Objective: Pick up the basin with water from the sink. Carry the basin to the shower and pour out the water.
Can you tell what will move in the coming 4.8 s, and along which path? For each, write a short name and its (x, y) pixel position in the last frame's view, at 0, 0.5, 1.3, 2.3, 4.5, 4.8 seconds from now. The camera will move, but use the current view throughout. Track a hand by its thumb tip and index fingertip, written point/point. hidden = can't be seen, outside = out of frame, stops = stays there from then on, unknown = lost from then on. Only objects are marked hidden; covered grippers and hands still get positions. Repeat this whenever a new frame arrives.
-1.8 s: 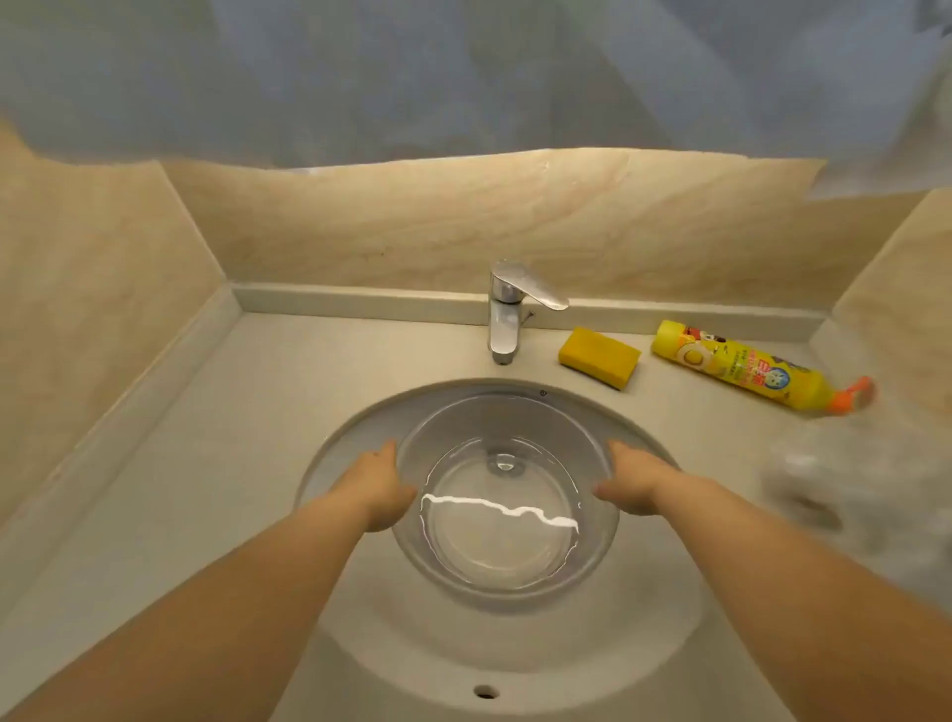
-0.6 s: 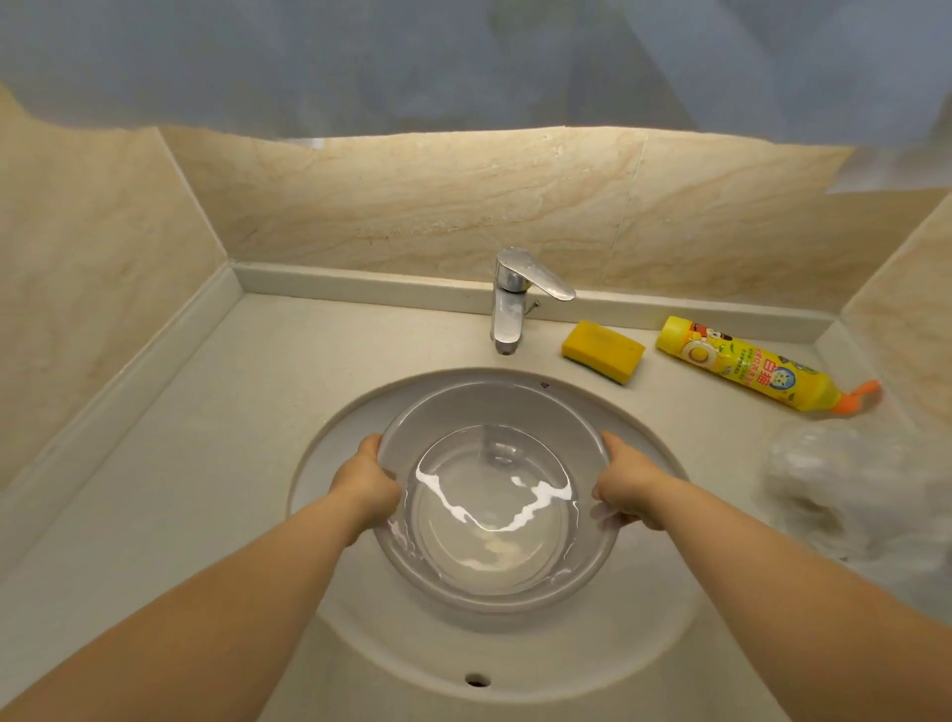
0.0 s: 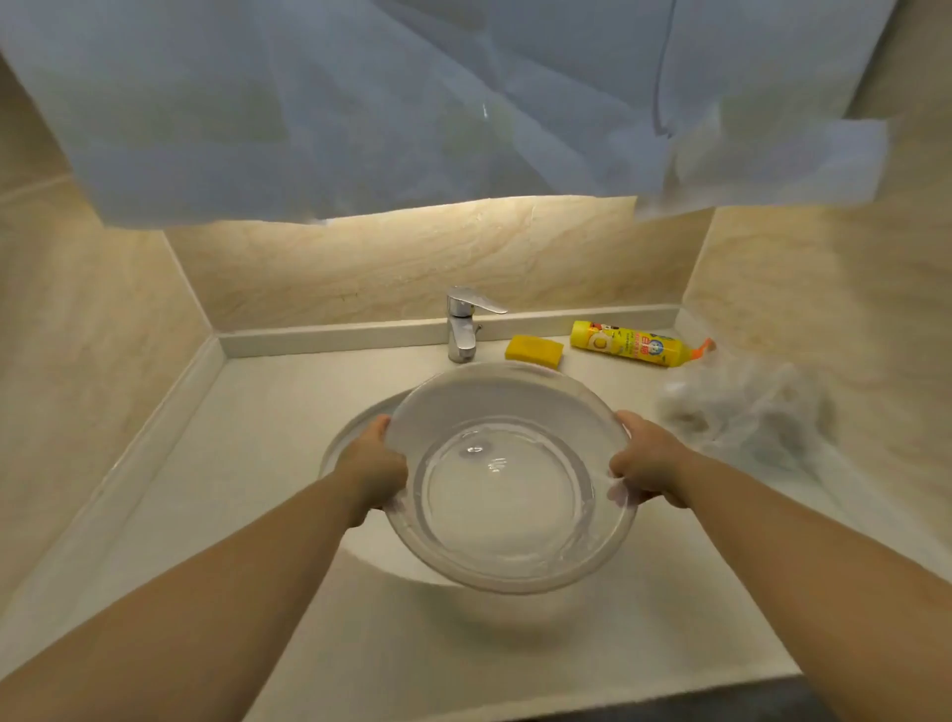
clear plastic basin: (507, 479) (698, 631) hidden outside outside outside
left hand: (398, 471)/(403, 422) (546, 554)/(551, 468) outside outside outside outside
right hand: (622, 469)/(599, 422) (940, 713)/(893, 622) unknown

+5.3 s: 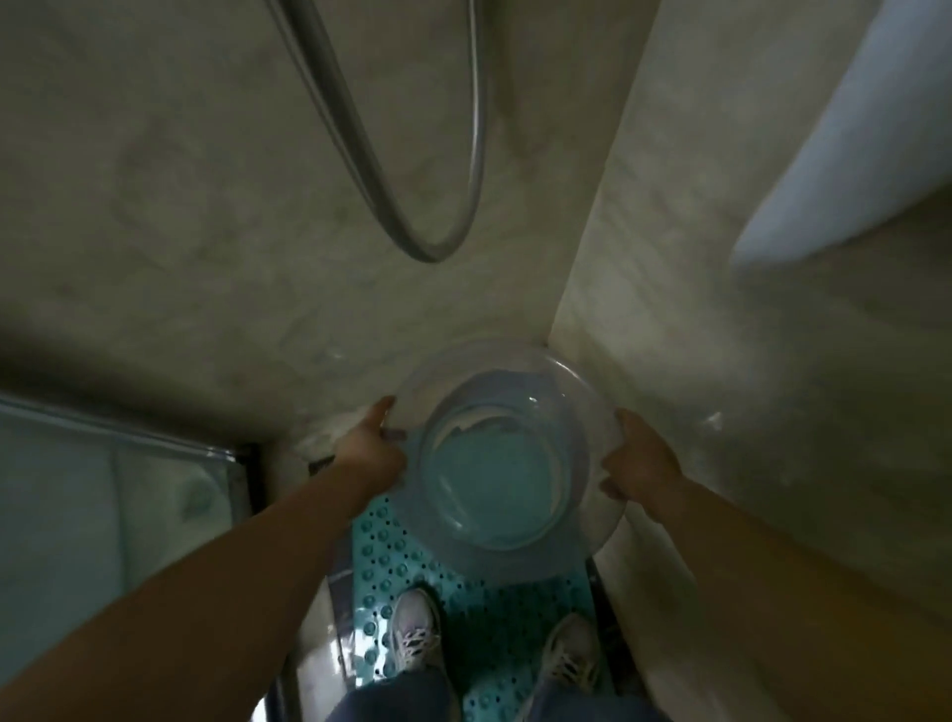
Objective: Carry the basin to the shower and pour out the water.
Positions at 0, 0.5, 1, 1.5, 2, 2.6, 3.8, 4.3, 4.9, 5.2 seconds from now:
clear plastic basin: (503, 463) (512, 459) (518, 448) (515, 446) (513, 443) stops
left hand: (397, 464)/(392, 398) (448, 441)/(444, 409) (461, 426)/(455, 403) (459, 421)/(452, 406) (460, 430)/(447, 403) (459, 419)/(449, 399) (464, 417)/(453, 397) stops
right hand: (609, 469)/(600, 417) (571, 453)/(576, 437) (575, 447)/(577, 432) (576, 450)/(575, 441) (576, 447)/(573, 445) (574, 445)/(565, 449) (577, 446)/(569, 450) (574, 446)/(569, 440) stops

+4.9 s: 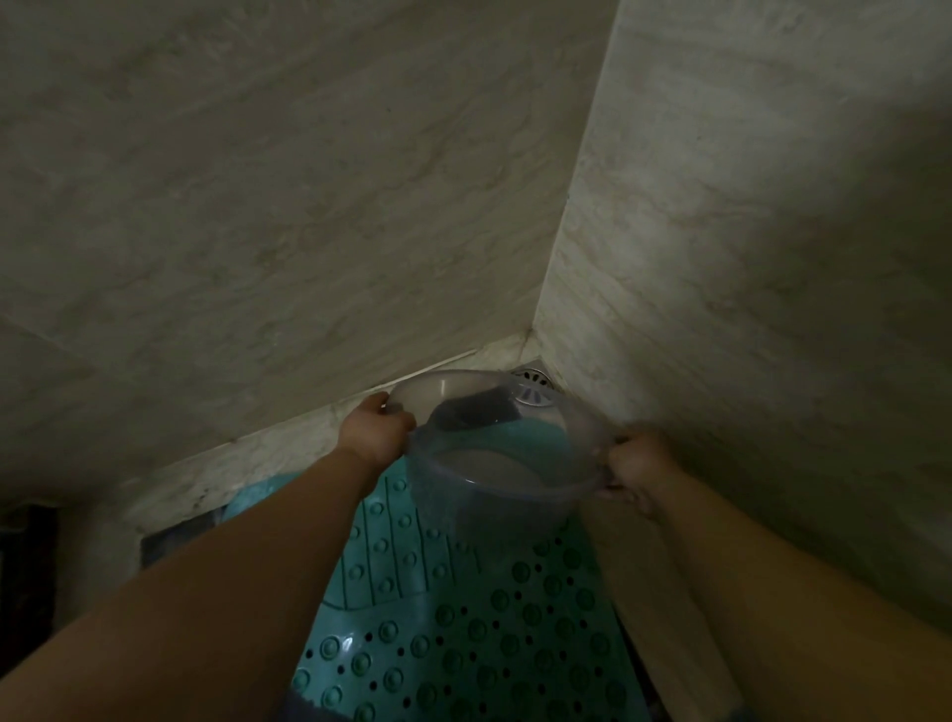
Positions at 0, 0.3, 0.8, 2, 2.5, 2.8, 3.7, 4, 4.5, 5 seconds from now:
clear plastic basin: (501, 456) (502, 455) (499, 452) (506, 450) (506, 448) (507, 447) (510, 444) stops
left hand: (408, 418)/(391, 394) (410, 417)/(399, 396) (415, 413)/(400, 391) (418, 403)/(411, 388) (422, 398)/(415, 383) (424, 395)/(417, 381) (425, 383)/(414, 381) (424, 380)/(410, 381) (425, 377)/(413, 379) (422, 370)/(413, 379)
right hand: (599, 457)/(593, 452) (600, 454)/(593, 450) (602, 454)/(596, 449) (615, 454)/(606, 455) (623, 454)/(614, 462) (617, 452)/(605, 460) (621, 447)/(608, 446) (619, 444)/(605, 445) (618, 443)/(604, 444) (620, 439)/(609, 435)

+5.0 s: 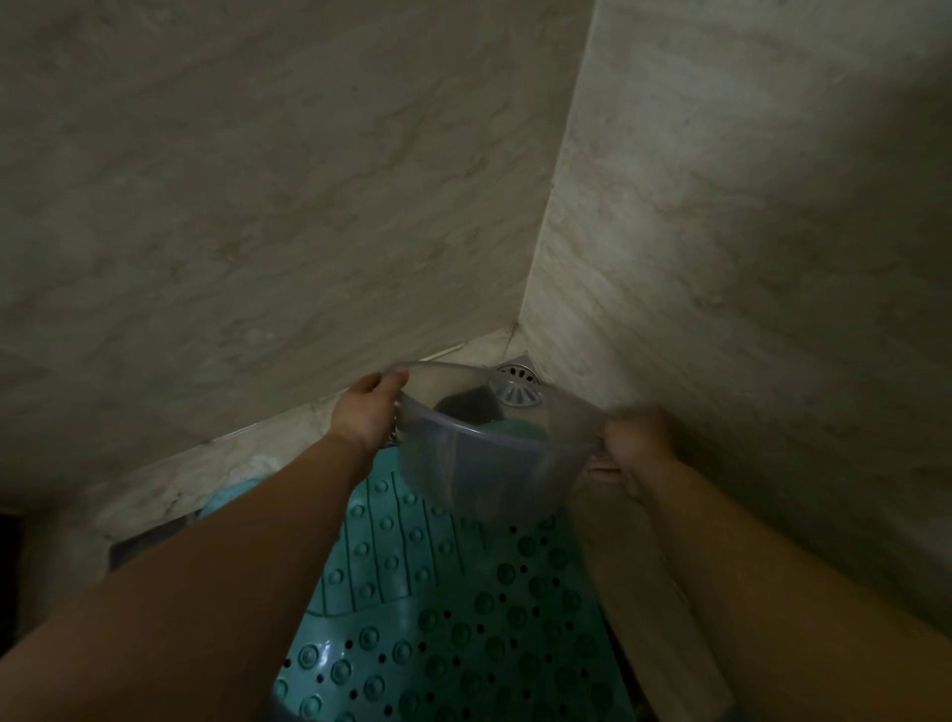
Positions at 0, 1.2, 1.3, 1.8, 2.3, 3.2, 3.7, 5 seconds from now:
clear plastic basin: (494, 439) (497, 433) (497, 432) (498, 427) (499, 424) (502, 419) (501, 412) (499, 384)
left hand: (400, 369)/(392, 377) (398, 348)/(409, 367) (396, 347)/(413, 370) (398, 345)/(416, 365) (400, 344)/(416, 367) (410, 359)/(408, 362) (419, 369)/(420, 376) (423, 362)/(410, 358)
right hand: (606, 438)/(595, 433) (605, 422)/(592, 428) (602, 417)/(591, 425) (592, 404)/(582, 414) (593, 396)/(581, 411) (618, 382)/(583, 410) (578, 428)/(575, 423) (564, 396)/(562, 393)

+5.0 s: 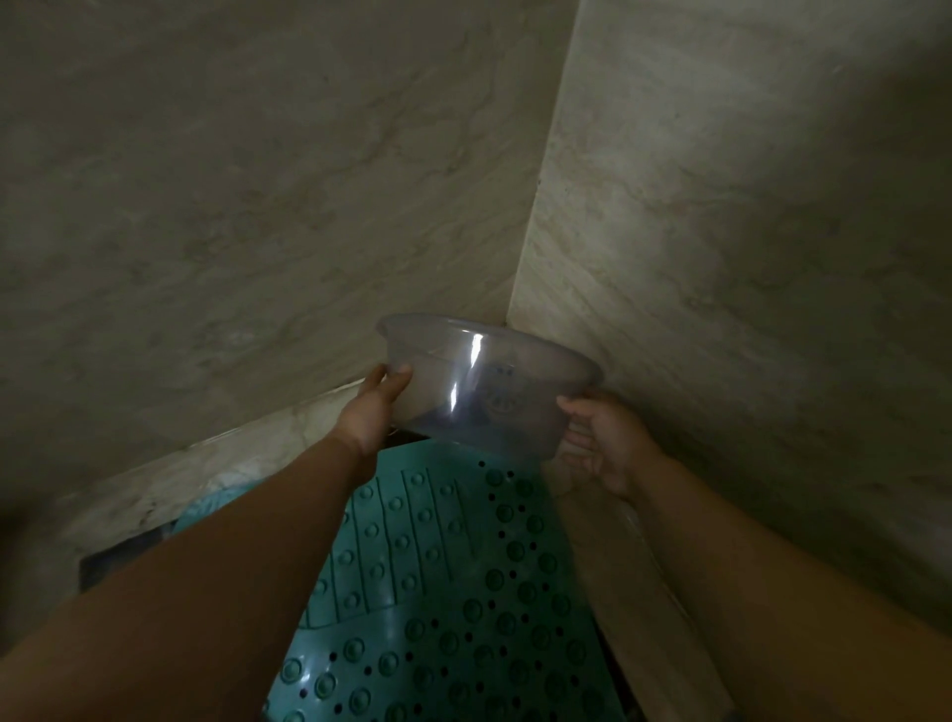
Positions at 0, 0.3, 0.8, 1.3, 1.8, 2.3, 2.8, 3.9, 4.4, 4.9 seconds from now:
clear plastic basin: (486, 387) (485, 376) (482, 361) (477, 365) (475, 365) (469, 374) (461, 380) (453, 491) (370, 434) hidden
left hand: (407, 365)/(394, 360) (403, 364)/(401, 370) (395, 351)/(389, 359) (389, 346)/(381, 366) (390, 344)/(377, 364) (389, 347)/(374, 371) (386, 358)/(330, 358) (334, 455)/(336, 461) (137, 425)/(114, 431) unknown
right hand: (553, 399)/(550, 396) (555, 380)/(554, 382) (555, 370)/(566, 361) (553, 367)/(570, 364) (555, 367)/(565, 368) (552, 371)/(553, 378) (542, 373)/(569, 368) (570, 469)/(561, 469) (565, 393)/(560, 391) unknown

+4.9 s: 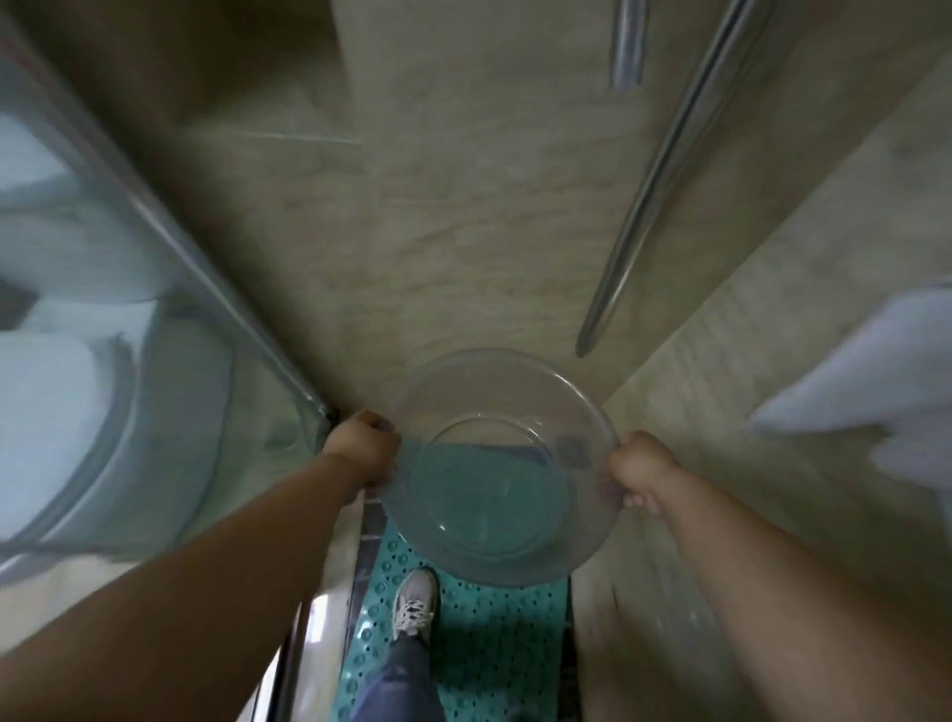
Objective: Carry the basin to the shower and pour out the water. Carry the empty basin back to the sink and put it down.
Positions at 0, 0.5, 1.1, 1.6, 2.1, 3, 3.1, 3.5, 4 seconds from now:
clear plastic basin: (498, 467) outside outside outside outside hidden hidden outside outside
left hand: (392, 434)/(396, 436) outside outside unknown
right hand: (601, 467)/(595, 462) (425, 598)/(399, 620) outside outside outside outside outside outside outside

